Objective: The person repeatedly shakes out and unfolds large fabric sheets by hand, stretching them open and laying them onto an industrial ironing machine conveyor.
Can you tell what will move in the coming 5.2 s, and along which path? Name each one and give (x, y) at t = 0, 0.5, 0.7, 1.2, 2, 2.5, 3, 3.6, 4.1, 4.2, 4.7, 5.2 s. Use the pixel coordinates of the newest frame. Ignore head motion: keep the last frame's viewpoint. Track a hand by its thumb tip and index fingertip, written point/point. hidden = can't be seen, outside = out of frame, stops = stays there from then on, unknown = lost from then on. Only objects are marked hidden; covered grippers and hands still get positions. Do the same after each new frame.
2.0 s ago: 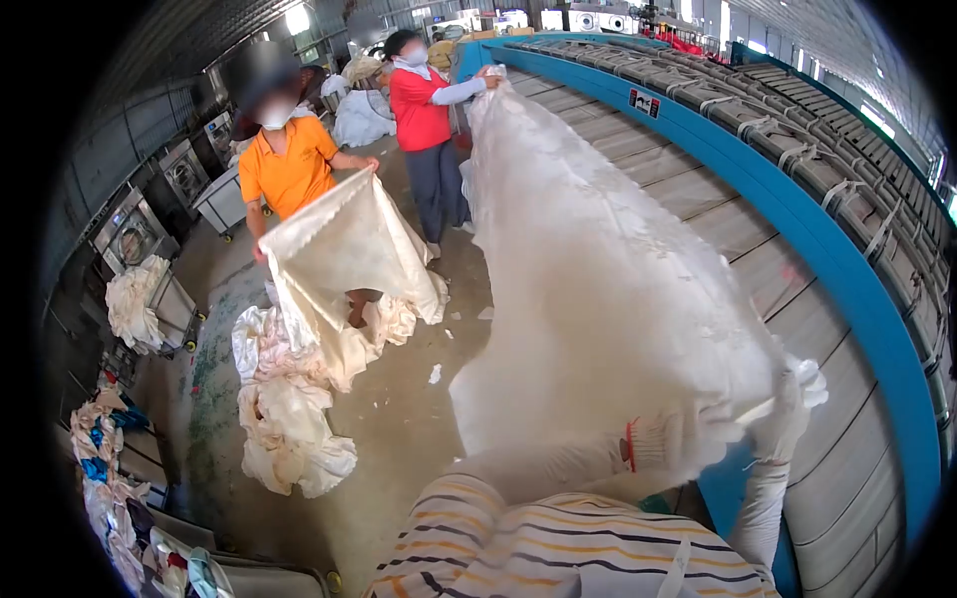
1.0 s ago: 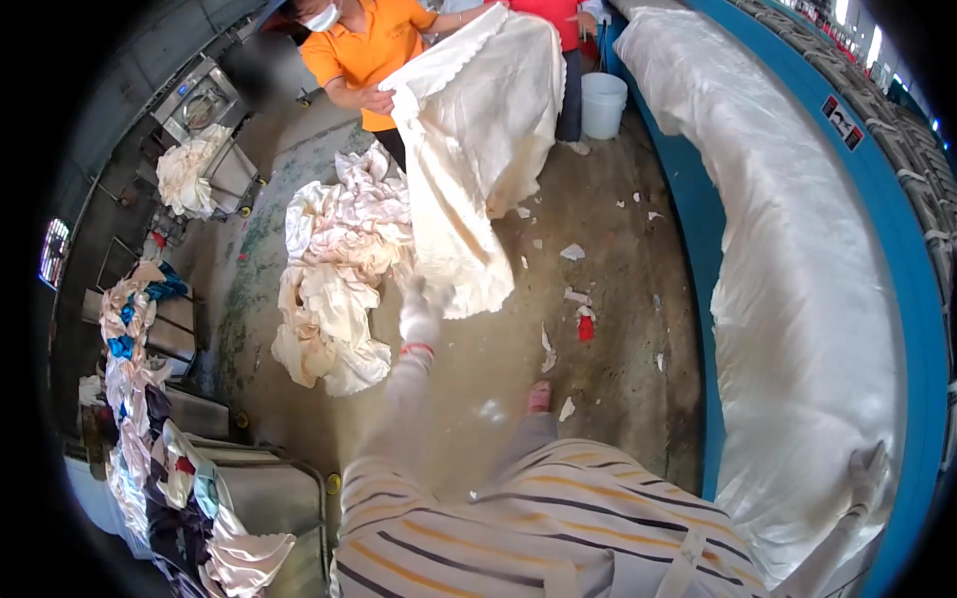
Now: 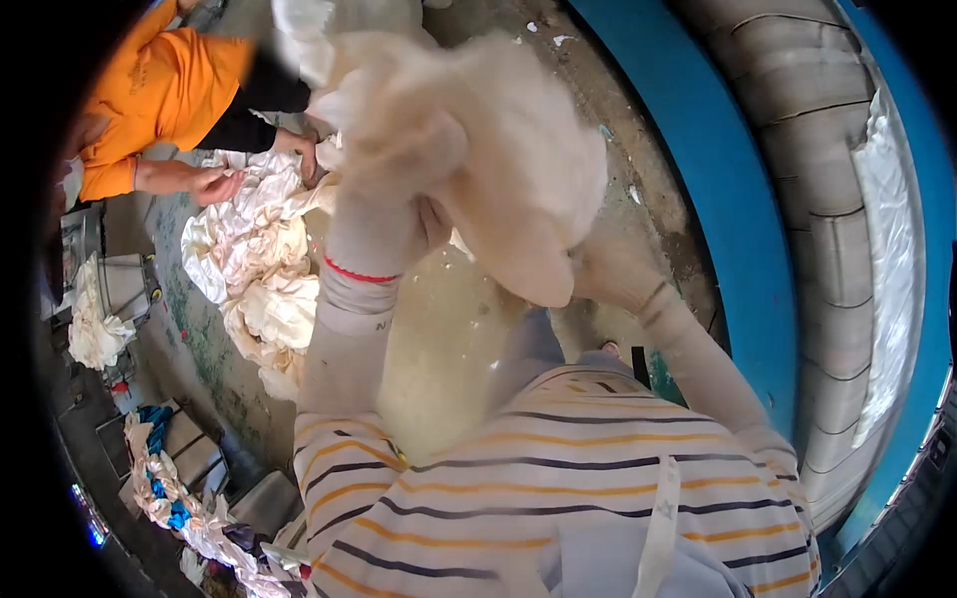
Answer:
cream fabric sheet: (478, 142) (654, 392) (699, 458) (780, 559) outside outside (728, 592) outside (813, 484) (831, 459) (880, 337) (823, 142)
left hand: (424, 130)/(429, 99) (606, 322)/(596, 278) (690, 404)/(691, 376) (547, 398)/(542, 382) (676, 520)/(679, 510) (544, 410)/(532, 395) (422, 469)/(409, 458) (746, 543)/(758, 541) (749, 501)/(757, 496) (737, 485)/(743, 476) (602, 433)/(594, 421) (390, 330)/(330, 334)
right hand: (560, 282)/(563, 226) (686, 342)/(671, 332) (704, 428)/(695, 429) (887, 489)/(894, 465) (683, 517)/(678, 502) (820, 536)/(827, 520) (866, 454)/(877, 438) (794, 484)/(802, 465) (877, 435)/(878, 420) (881, 413)/(881, 402) (887, 381)/(905, 373) (884, 301)/(894, 282)

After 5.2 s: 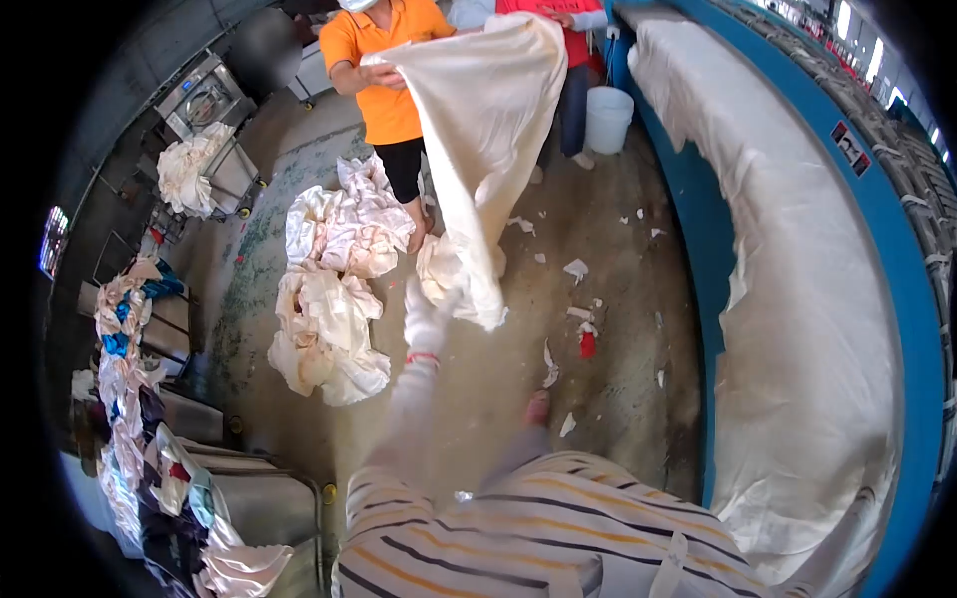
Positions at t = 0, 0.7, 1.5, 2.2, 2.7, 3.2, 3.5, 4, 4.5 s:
cream fabric sheet: (800, 284) (835, 312) hidden hidden hidden hidden hidden hidden hidden
cream fabric sheet: (478, 142) (524, 154) (613, 361) (605, 499) (568, 485) (542, 488) (502, 504) (640, 472) (475, 479)
left hand: (456, 291)/(414, 274) (566, 224)/(565, 213) (569, 378)/(586, 381) (544, 494)/(553, 485) (561, 545)/(577, 520) (532, 553)/(552, 534) (531, 495)/(531, 480) (426, 408)/(425, 397) (516, 541)/(521, 525)
right hand: (861, 445)/(875, 428) (598, 346)/(626, 323) (673, 460)/(667, 427) (645, 543)/(629, 516) (601, 540)/(605, 518) (572, 539)/(561, 519) outside/(530, 587) unknown

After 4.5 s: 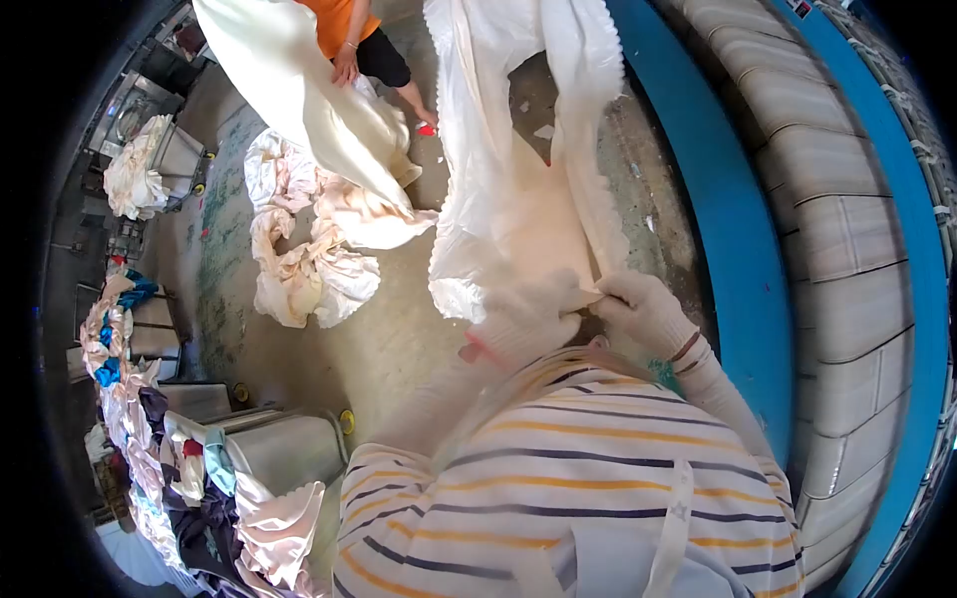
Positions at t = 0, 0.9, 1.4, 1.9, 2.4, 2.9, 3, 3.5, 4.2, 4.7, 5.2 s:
cream fabric sheet: (523, 187) (659, 157) (699, 169) (763, 165) (770, 129) (771, 102) (770, 75) (796, 80) hidden hidden hidden
glossy ivory fabric sheet: (314, 105) (314, 105) (314, 105) (314, 105) (314, 105) (314, 105) (314, 105) outside (582, 20) (544, 85) (581, 122)
left hand: (575, 306)/(574, 287) (383, 194)/(377, 178) (719, 408)/(723, 395) (666, 303)/(661, 297) (523, 246)/(520, 246) (398, 51)/(344, 61) (394, 38)/(344, 43) (605, 96)/(593, 74) (606, 93)/(600, 95) (561, 146)/(564, 125) (576, 192)/(543, 153)
right hand: (595, 317)/(595, 298) (859, 327)/(854, 294) (818, 274)/(808, 245) (890, 313)/(890, 305) (881, 279)/(896, 271) (849, 191)/(864, 183) (795, 143)/(807, 126) (579, 138)/(580, 120) (593, 120)/(592, 122) (578, 101)/(564, 104) (648, 149)/(641, 127)

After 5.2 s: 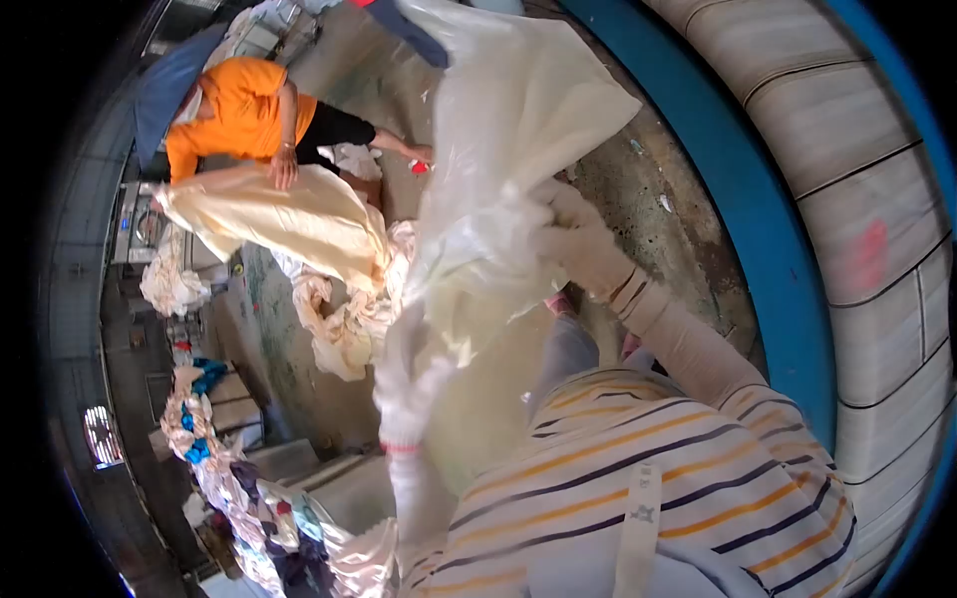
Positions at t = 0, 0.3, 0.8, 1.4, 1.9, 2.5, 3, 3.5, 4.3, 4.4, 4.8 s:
glossy ivory fabric sheet: (486, 194) (514, 204) (437, 273) (496, 253) (392, 313) (520, 267) (319, 385) (376, 331) (740, 55) (728, 36) outside
left hand: (443, 350)/(412, 306) (505, 293)/(503, 282) (481, 369)/(482, 359) (363, 311)/(364, 304) (499, 393)/(490, 380) (433, 332)/(433, 318) (310, 363)/(296, 357) (576, 443)/(582, 433) (503, 339)/(500, 330) (455, 320)/(445, 310) (231, 238)/(205, 266)
right hand: (538, 236)/(523, 208) (540, 356)/(534, 342) (515, 336)/(515, 341) (878, 322)/(884, 284) (510, 396)/(494, 367) (928, 351)/(943, 294) (706, 269)/(698, 222) (588, 334)/(577, 289) (904, 172)/(915, 150) (896, 152)/(914, 127) (857, 118)/(872, 99)

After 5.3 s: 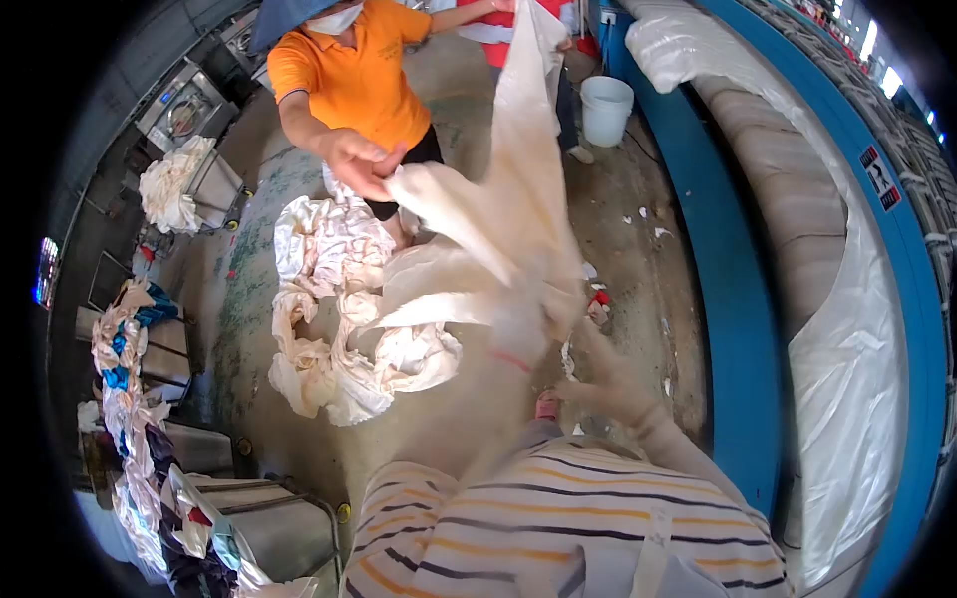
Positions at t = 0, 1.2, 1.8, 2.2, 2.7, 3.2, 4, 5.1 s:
cream fabric sheet: (508, 217) (661, 483) (588, 516) (533, 517) (530, 505) (650, 559) (599, 569) (601, 583)
left hand: (542, 277)/(541, 274) (546, 421)/(563, 398) (538, 522)/(564, 521) (504, 566)/(518, 557) (498, 578)/(498, 561) (539, 511)/(536, 500) outside outside/(573, 588)
right hand: (569, 381)/(582, 327) (696, 591)/(695, 585) (687, 550)/(655, 530) (607, 512)/(569, 498) (524, 568)/(516, 559) outside outside/(606, 597) outside

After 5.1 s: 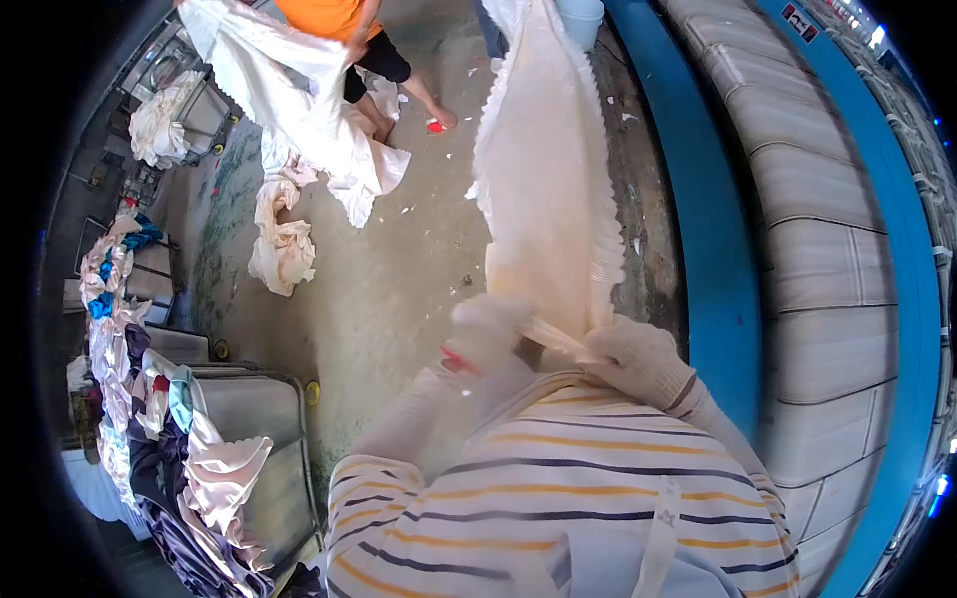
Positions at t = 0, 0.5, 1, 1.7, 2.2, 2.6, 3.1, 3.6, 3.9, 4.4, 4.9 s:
cream fabric sheet: (546, 194) (561, 167) (746, 157) (734, 82) (729, 50) (729, 50) hidden hidden hidden hidden hidden
white fabric sheet: (307, 105) (307, 105) (307, 105) (307, 105) outside (490, 23) (561, 105) (690, 137) (667, 121) (668, 139) (592, 139)
left hand: (527, 326)/(529, 308) (587, 302)/(607, 277) (690, 368)/(696, 360) (365, 91)/(328, 101) (400, 49)/(402, 50) (490, 49)/(506, 43) (609, 220)/(606, 186) (486, 164)/(482, 152) (449, 118)/(442, 115) (520, 210)/(524, 199) (628, 214)/(634, 194)
right hand: (586, 364)/(595, 352) (654, 271)/(637, 260) (849, 285)/(848, 273) (822, 237)/(844, 225) (612, 96)/(619, 67) (515, 74)/(518, 64) (613, 198)/(611, 197) (853, 230)/(860, 206) (910, 221)/(915, 199) (882, 186)/(896, 164) (643, 197)/(650, 161)

